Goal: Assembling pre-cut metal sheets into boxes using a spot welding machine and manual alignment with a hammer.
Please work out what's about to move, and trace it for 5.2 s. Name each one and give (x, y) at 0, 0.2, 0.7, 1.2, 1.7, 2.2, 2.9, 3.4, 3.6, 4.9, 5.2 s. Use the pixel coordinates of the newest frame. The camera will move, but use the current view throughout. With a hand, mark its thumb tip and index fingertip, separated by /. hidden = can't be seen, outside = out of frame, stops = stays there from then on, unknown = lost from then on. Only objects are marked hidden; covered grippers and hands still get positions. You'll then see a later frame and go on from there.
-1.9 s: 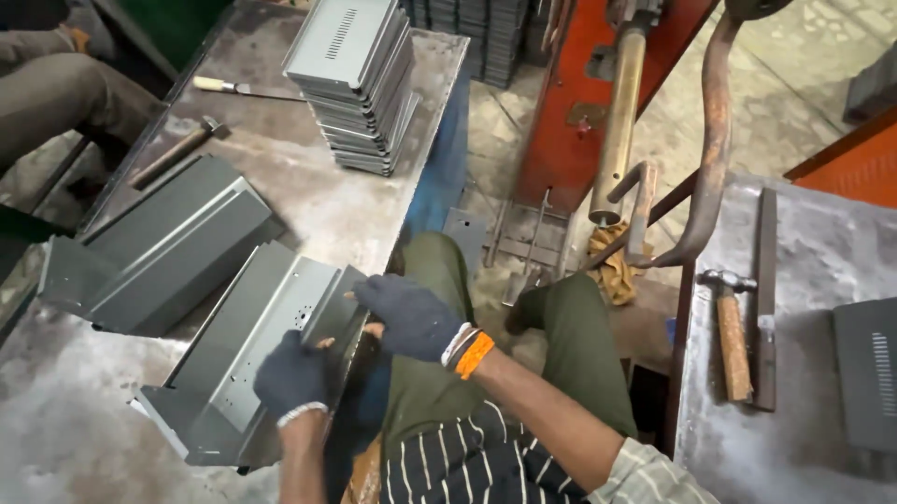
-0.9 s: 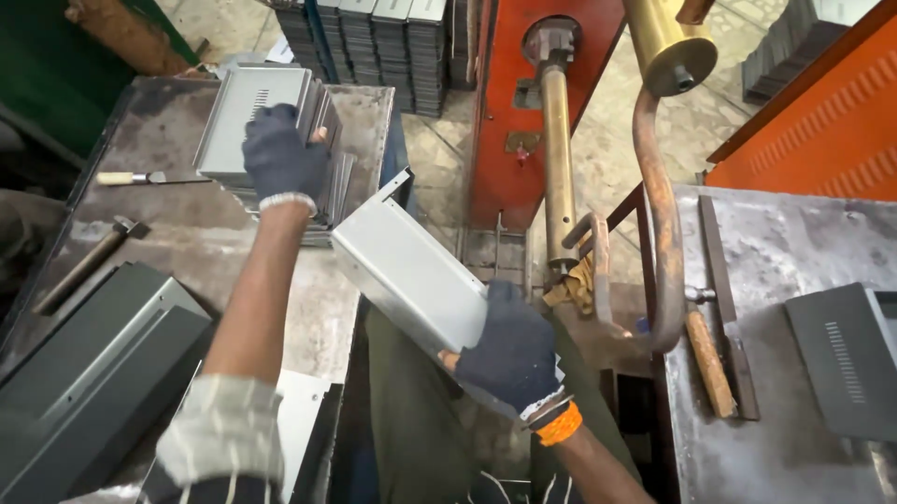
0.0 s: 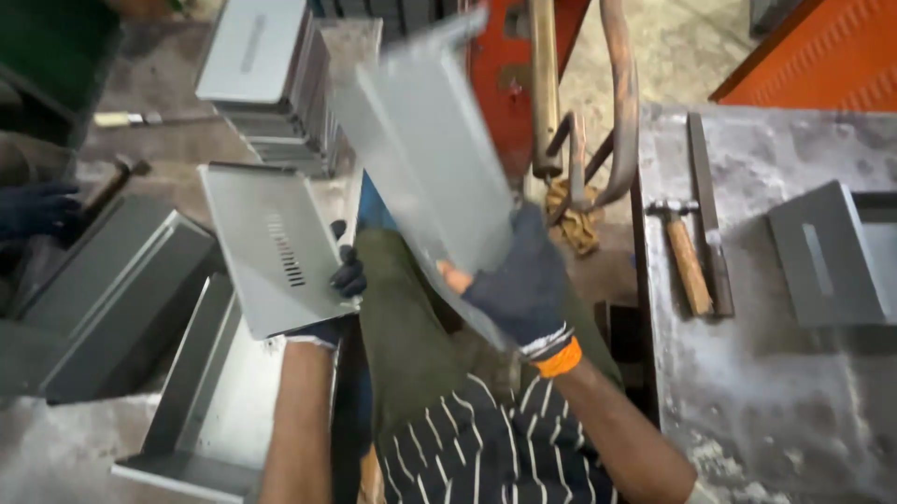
grey folded sheet-metal box body: (428, 175) (455, 132) (877, 85) (702, 137) (675, 156) (662, 161) (666, 172) (650, 165) (649, 157) (668, 99) (683, 105)
grey vented end panel: (278, 249) (328, 252) (446, 222) (471, 217) (436, 176) (480, 251) (517, 251) (521, 218) (521, 212) (551, 142) (558, 147)
left hand: (296, 244)/(336, 227) (340, 250)/(376, 231) (456, 227)/(488, 215) (490, 227)/(510, 216) (456, 230)/(472, 223) (485, 252)/(509, 251) (491, 240)/(518, 267) (492, 199)/(530, 195) (504, 210)/(530, 198) (590, 243)/(523, 141) (595, 249)/(529, 144)
right hand: (448, 273)/(505, 222) (461, 206)/(557, 129) (804, 158)/(872, 119) (707, 215)/(694, 202) (667, 247)/(650, 223) (656, 251)/(639, 235) (660, 259)/(642, 245) (656, 243)/(637, 230) (653, 242)/(636, 227) (670, 177)/(643, 159) (674, 193)/(655, 173)

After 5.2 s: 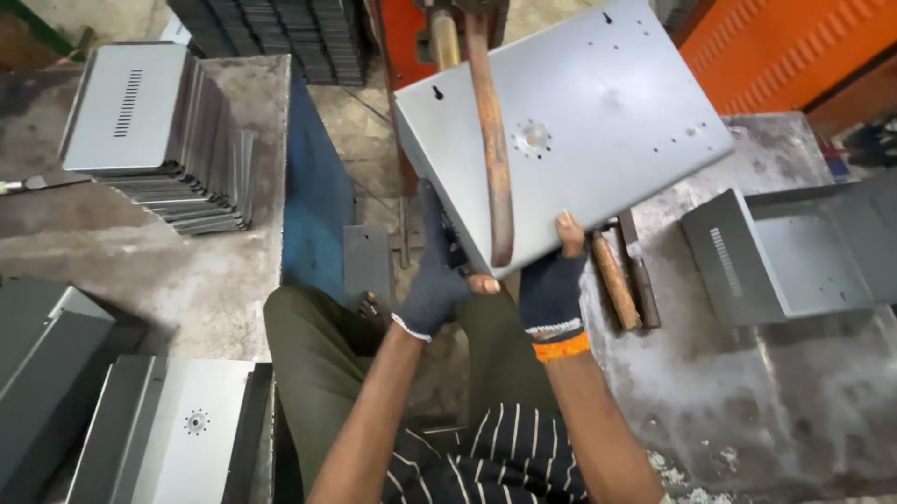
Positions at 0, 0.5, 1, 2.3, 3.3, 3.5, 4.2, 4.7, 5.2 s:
grey folded sheet-metal box body: (561, 133) (559, 136) (559, 182) (566, 153) (571, 142) (537, 136) (495, 140) (449, 144) (535, 190)
grey vented end panel: (437, 196) (439, 226) (528, 296) (549, 277) (569, 263) (535, 259) (479, 264) (421, 263) (485, 282)
left hand: (499, 288)/(424, 183) (471, 280)/(417, 211) (434, 259)/(449, 221) (450, 249)/(466, 223) (490, 268)/(450, 210) (461, 263)/(435, 216) (391, 244)/(377, 222) (350, 234)/(341, 219) (467, 264)/(436, 224)
right hand: (568, 220)/(551, 198) (576, 234)/(567, 219) (641, 223)/(622, 217) (652, 190)/(630, 183) (644, 181)/(607, 166) (627, 193)/(597, 183) (567, 179)/(547, 179) (532, 188)/(518, 185) (580, 227)/(555, 220)

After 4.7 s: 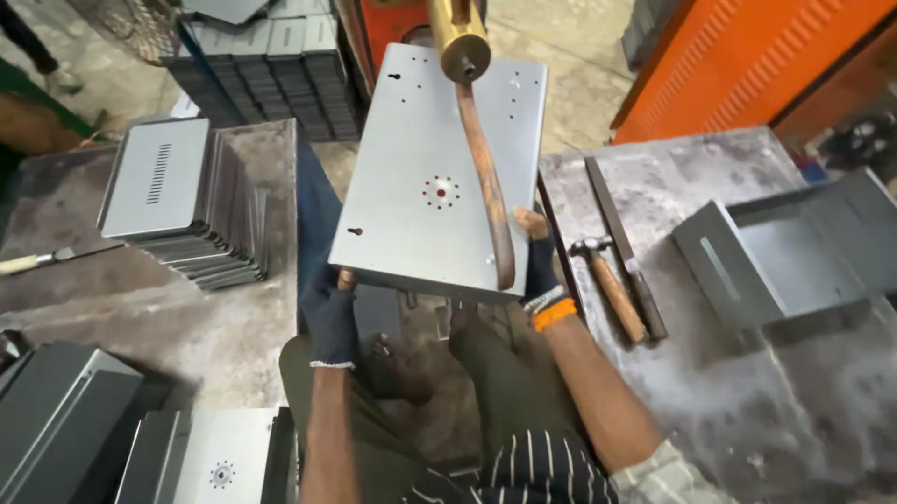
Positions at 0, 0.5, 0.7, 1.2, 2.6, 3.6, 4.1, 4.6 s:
grey folded sheet-metal box body: (443, 175) (525, 211) (529, 215) (504, 234) (507, 234) (516, 242) (564, 265) (601, 239)
grey vented end panel: (423, 287) (485, 301) (454, 303) (462, 329) (477, 330) (438, 310) (455, 285) (476, 280)
ball-peen hammer with wooden handle: (608, 284) (608, 284) (608, 284) (611, 277) (623, 379) (606, 244) (619, 288) (619, 288)
left hand: (355, 263)/(346, 249) (466, 283)/(435, 248) (452, 296)/(427, 263) (459, 315)/(422, 283) (465, 318)/(434, 300) (455, 290)/(402, 252) (471, 273)/(448, 215) (487, 283)/(463, 213)
right hand: (523, 210)/(510, 208) (572, 244)/(549, 238) (543, 260)/(537, 256) (598, 271)/(607, 266) (579, 354)/(577, 350) (587, 223)/(601, 203) (524, 207)/(549, 227) (548, 202)/(577, 225)

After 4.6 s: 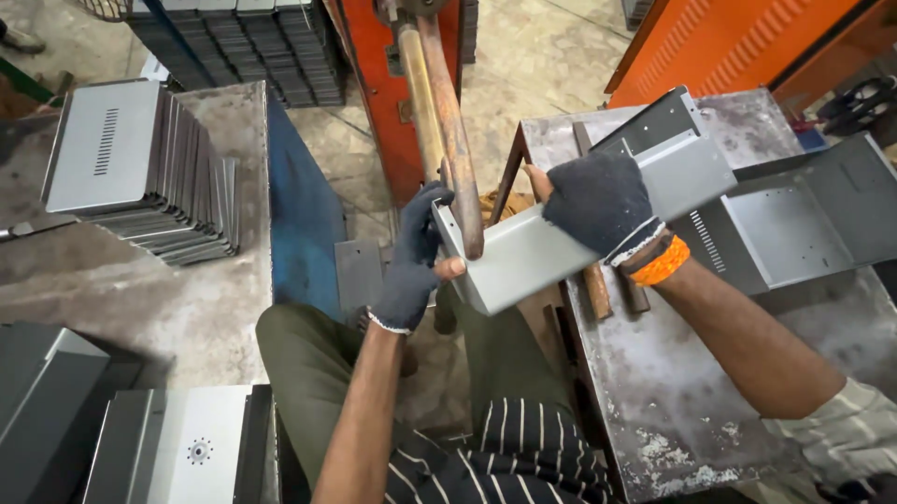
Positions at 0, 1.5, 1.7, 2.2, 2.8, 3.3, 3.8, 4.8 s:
grey folded sheet-metal box body: (589, 217) (572, 187) (577, 176) (586, 192) (484, 368) (333, 240) (322, 222) (330, 212)
grey vented end panel: (457, 263) (444, 240) (451, 239) (464, 256) (481, 327) (487, 285) (485, 263) (491, 248)
left hand: (467, 267)/(442, 192) (441, 228)/(433, 179) (376, 202)/(441, 182) (368, 222)/(444, 202) (390, 305)/(408, 299) (442, 220)/(416, 235) (431, 198)/(404, 214) (438, 210)/(417, 215)
right hand: (532, 178)/(564, 201) (507, 141)/(542, 160) (511, 142)/(550, 161) (518, 162)/(558, 178) (601, 268)/(573, 290) (501, 294)/(503, 219) (476, 275)/(489, 211) (498, 275)/(496, 214)

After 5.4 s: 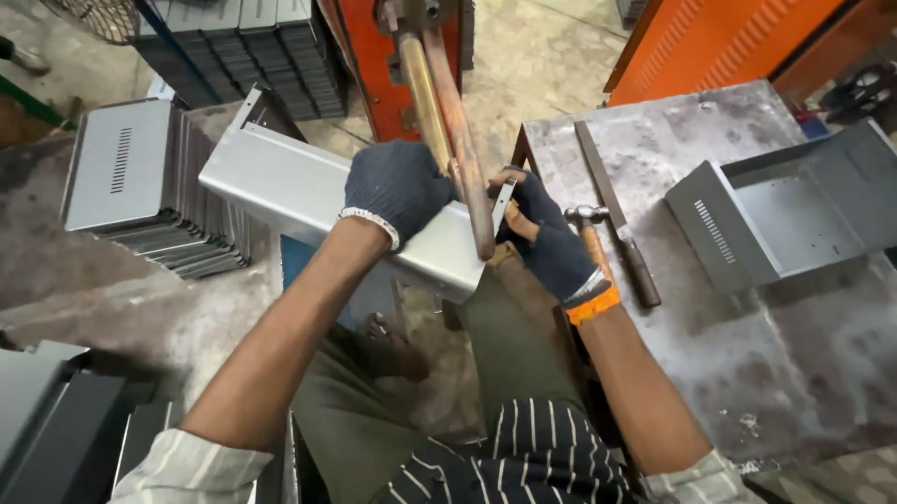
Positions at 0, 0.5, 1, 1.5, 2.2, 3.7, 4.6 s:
grey folded sheet-metal box body: (343, 203) (354, 206) (342, 234) (458, 371) (797, 154) hidden hidden
grey vented end panel: (498, 224) (504, 233) (495, 256) (605, 348) outside hidden hidden
grey folded sheet-metal box body: (154, 437) (154, 437) (154, 437) (154, 437) hidden outside (157, 316)
left hand: (450, 178)/(425, 187) (458, 188)/(438, 195) (447, 210)/(421, 218) (546, 315)/(514, 341) (810, 239)/(820, 221) (274, 485)/(251, 491) (167, 202)/(148, 194)
right hand: (503, 211)/(495, 184) (512, 217)/(505, 190) (497, 251)/(499, 201) (628, 286)/(582, 265) outside (309, 406)/(312, 393) (350, 357)/(359, 263)

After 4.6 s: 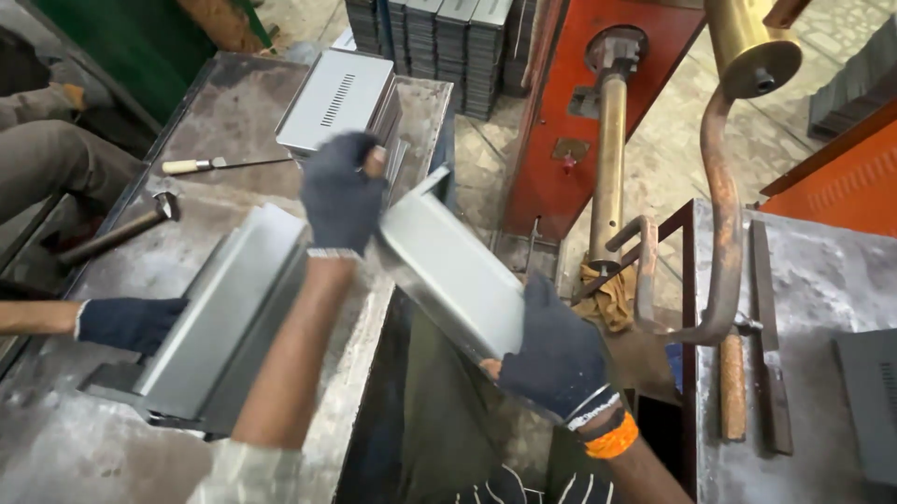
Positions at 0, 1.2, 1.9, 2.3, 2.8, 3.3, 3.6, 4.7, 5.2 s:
grey folded sheet-metal box body: (455, 280) (510, 317) hidden outside (857, 353) (799, 337) (796, 334) outside (868, 261)
grey vented end panel: (336, 101) (349, 267) (373, 318) (466, 336) (507, 306) (567, 330) (565, 325) (608, 257) (604, 255)
left hand: (390, 156)/(377, 143) (334, 301)/(328, 262) (384, 336)/(407, 287) (475, 324)/(506, 301) (527, 335)/(554, 326) (558, 328)/(581, 335) (563, 314)/(590, 314) (656, 363)/(596, 236) (652, 370)/(596, 244)
right hand: (487, 362)/(531, 280) (505, 364)/(559, 317) (681, 413)/(785, 337) (760, 403)/(786, 339) (765, 396)/(736, 348) (707, 407)/(686, 376) (698, 407)/(686, 379) (732, 318)/(709, 297) (718, 325)/(700, 304)

